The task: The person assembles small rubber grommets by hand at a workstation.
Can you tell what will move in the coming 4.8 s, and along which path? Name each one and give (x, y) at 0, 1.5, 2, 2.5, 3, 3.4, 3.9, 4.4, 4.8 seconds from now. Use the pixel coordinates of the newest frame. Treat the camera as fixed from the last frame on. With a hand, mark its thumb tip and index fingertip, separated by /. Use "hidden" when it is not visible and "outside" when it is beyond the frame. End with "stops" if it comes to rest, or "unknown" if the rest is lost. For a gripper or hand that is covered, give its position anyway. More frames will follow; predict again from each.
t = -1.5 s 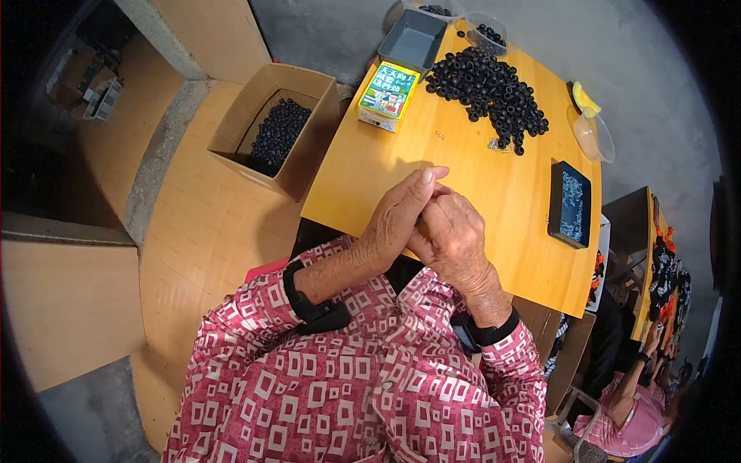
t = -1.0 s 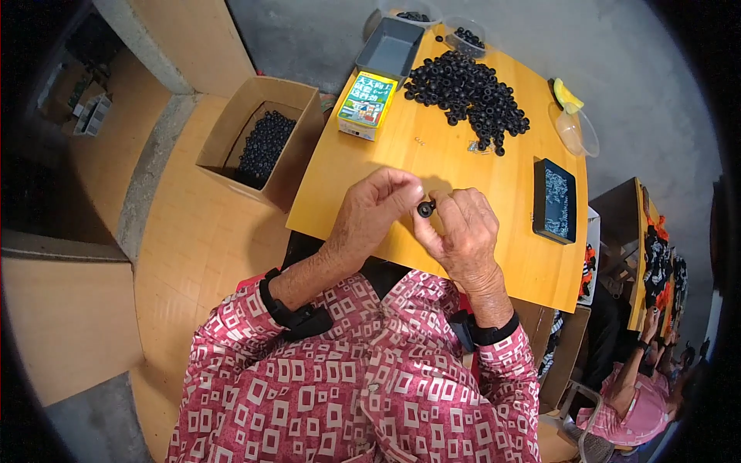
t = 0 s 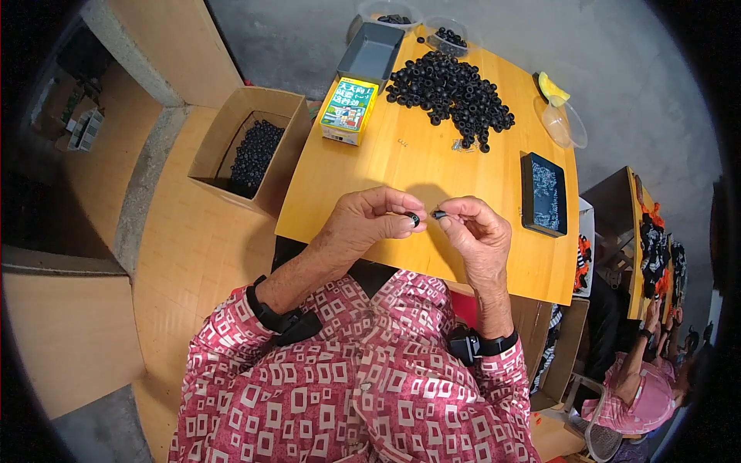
black round grommet shell: (412, 219) (419, 226) (434, 218) (414, 210) (421, 232) (429, 245) (423, 248) (419, 245) (423, 240)
small black insert plug: (439, 214) (454, 206) stops
small metal spring: hidden hidden (436, 224) (460, 234) (467, 233) (457, 235) (444, 237) (430, 240) (434, 236)
left hand: (410, 219)/(419, 210) (414, 234)/(422, 220) (421, 220)/(443, 213) (410, 217)/(421, 207) (417, 229)/(425, 223) (430, 232)/(432, 236) (426, 233)/(431, 238) (422, 233)/(426, 232) (422, 228)/(428, 227)
right hand: (440, 222)/(443, 208) (461, 210)/(461, 198) (460, 213)/(433, 211) (470, 232)/(449, 200) (465, 237)/(462, 194) (442, 245)/(443, 191) (443, 246)/(444, 187) (437, 243)/(449, 189) (438, 244)/(446, 230)

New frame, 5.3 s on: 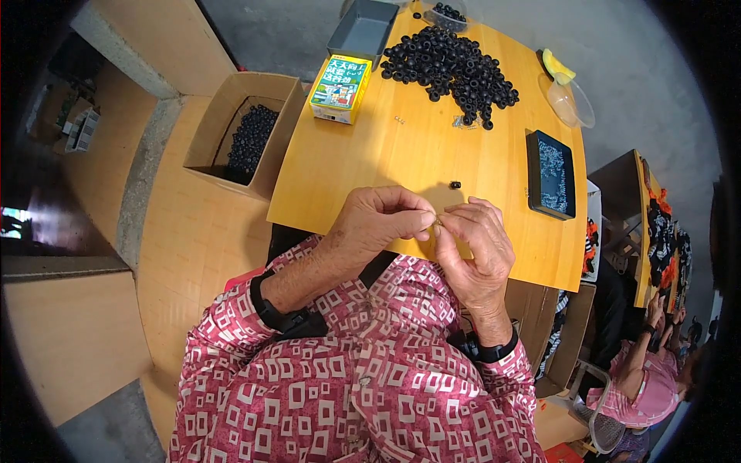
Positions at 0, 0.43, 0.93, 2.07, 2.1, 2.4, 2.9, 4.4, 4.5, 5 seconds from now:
black round grommet shell: (424, 217) (425, 211) (427, 216) (428, 219) (428, 219) (426, 218) (419, 212) (415, 196) (416, 197) (422, 202)
small black insert plug: (455, 185) (455, 185) (455, 185) (455, 185) (455, 185) (455, 185) (455, 186) (424, 211) (427, 211) (444, 206)
left hand: (427, 218)/(431, 218) (421, 209)/(429, 207) (420, 217)/(429, 204) (425, 224)/(431, 212) (425, 224)/(432, 211) (423, 221)/(428, 210) (415, 214)/(420, 201) (414, 206)/(416, 190) (415, 207)/(418, 189) (415, 208)/(425, 193)
right hand: (438, 225)/(445, 221) (447, 224)/(457, 216) (444, 228)/(453, 221) (438, 231)/(445, 221) (437, 231)/(445, 222) (436, 234)/(441, 224) (460, 195)/(462, 176) (430, 222)/(435, 206) (431, 221)/(437, 204) (450, 214)/(455, 200)

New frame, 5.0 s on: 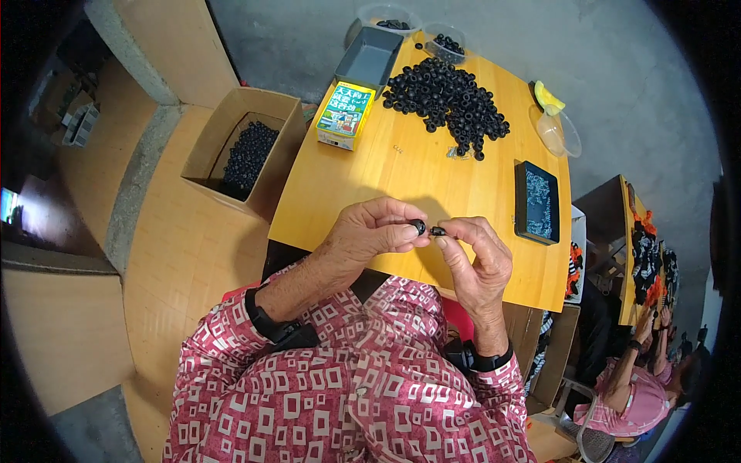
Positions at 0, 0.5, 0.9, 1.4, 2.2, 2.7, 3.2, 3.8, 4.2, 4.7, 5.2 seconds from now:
black round grommet shell: (417, 227) (418, 230) (418, 232) (418, 234) (413, 233) (412, 234) (413, 222) (416, 231) (416, 232) (418, 239) (461, 238)
small black insert plug: (438, 231) (435, 232) (433, 233) (429, 234) (419, 232) hidden hidden (423, 226) (422, 228) (422, 239) hidden
left hand: (410, 232)/(419, 219) (411, 232)/(420, 221) (411, 232)/(420, 223) (412, 235)/(421, 223) (408, 234)/(415, 227) (408, 236)/(413, 234) (405, 225)/(413, 224) (409, 232)/(415, 235) (408, 230)/(415, 228) (409, 242)/(418, 234) (450, 242)/(453, 232)

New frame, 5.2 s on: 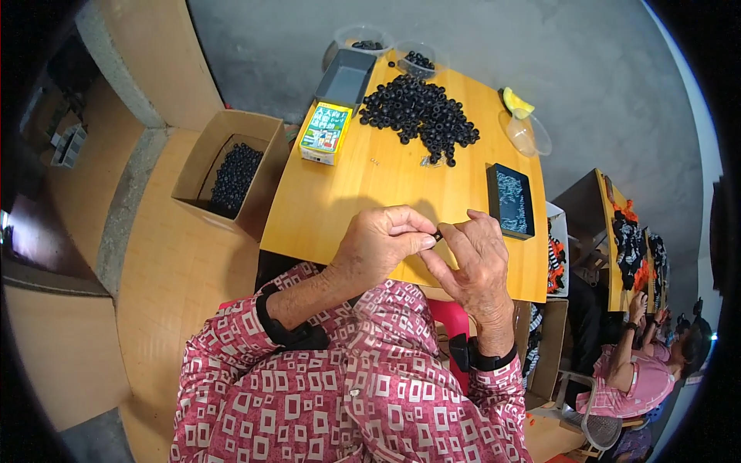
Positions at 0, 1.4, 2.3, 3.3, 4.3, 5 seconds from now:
black round grommet shell: (437, 236) (475, 220) (466, 199) (458, 215) (484, 218) (483, 208)
left hand: (426, 241)/(429, 232) (464, 199)/(467, 210) (467, 179)/(468, 178) (468, 181)/(469, 186) (439, 181)/(460, 200) (428, 188)/(443, 205)
right hand: (429, 248)/(444, 230) (472, 222)/(490, 214) (464, 203)/(483, 198) (453, 217)/(473, 212) (470, 214)/(491, 219) (471, 203)/(488, 210)

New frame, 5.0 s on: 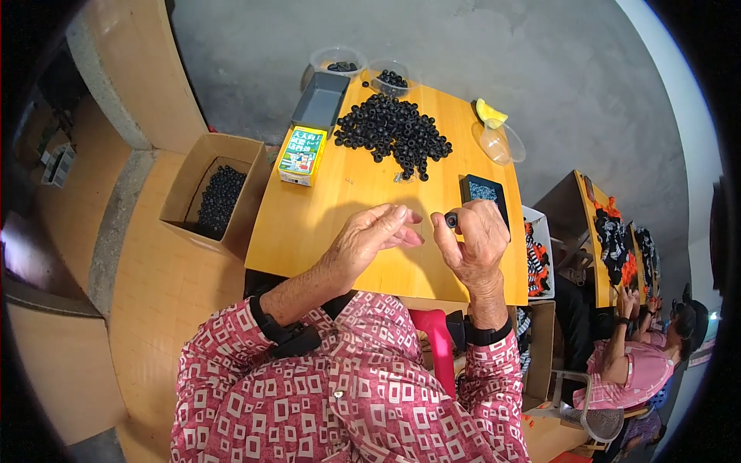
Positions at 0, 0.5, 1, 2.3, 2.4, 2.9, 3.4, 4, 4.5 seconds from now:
black round grommet shell: (452, 219) (391, 223) hidden hidden hidden hidden hidden hidden hidden
black round grommet shell: hidden hidden hidden (372, 227) (371, 228) (365, 236) (359, 244) stops
left hand: (397, 204)/(414, 219) (385, 230)/(389, 215) (221, 160)/(217, 148) (364, 226)/(368, 223) (362, 227)/(366, 225) (355, 233)/(361, 232) stops
right hand: (439, 216)/(456, 221) (383, 235)/(399, 228) (392, 227)/(397, 219) (375, 231)/(378, 218) (369, 239)/(372, 225) (365, 249)/(372, 239) (423, 207)/(422, 199) (425, 151)/(424, 146) (404, 146)/(399, 140)

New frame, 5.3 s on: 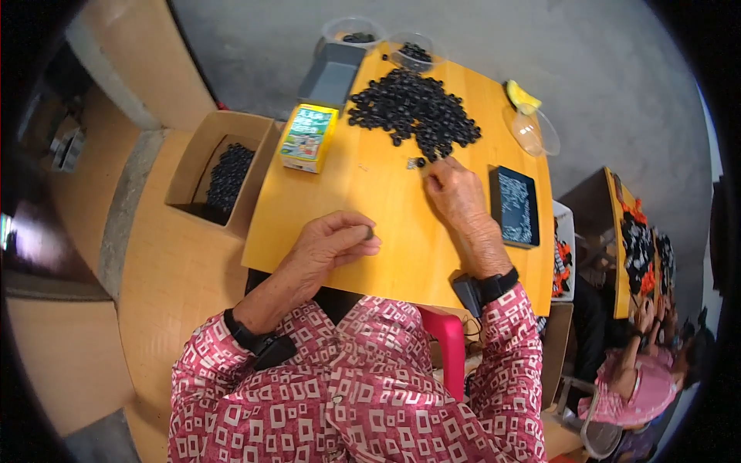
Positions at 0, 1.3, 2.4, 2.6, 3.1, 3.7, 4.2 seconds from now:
black round grommet shell: (368, 233) (382, 238) (383, 246) (382, 246) (370, 243) (361, 242) (361, 241)
small metal spring: hidden (398, 234) (388, 247) (387, 249) (373, 243) (363, 242) (363, 241)
left hand: (363, 230)/(369, 226) (375, 237)/(382, 230) (376, 255)/(382, 236) (378, 256)/(381, 238) (366, 251)/(370, 238) (357, 247)/(361, 233) (355, 245)/(359, 232)
right hand: (431, 174)/(434, 176) (406, 241)/(406, 230) (396, 255)/(396, 243) (394, 260)/(394, 247) (451, 157)/(452, 152) (407, 134)/(400, 127) (447, 129)/(443, 121)

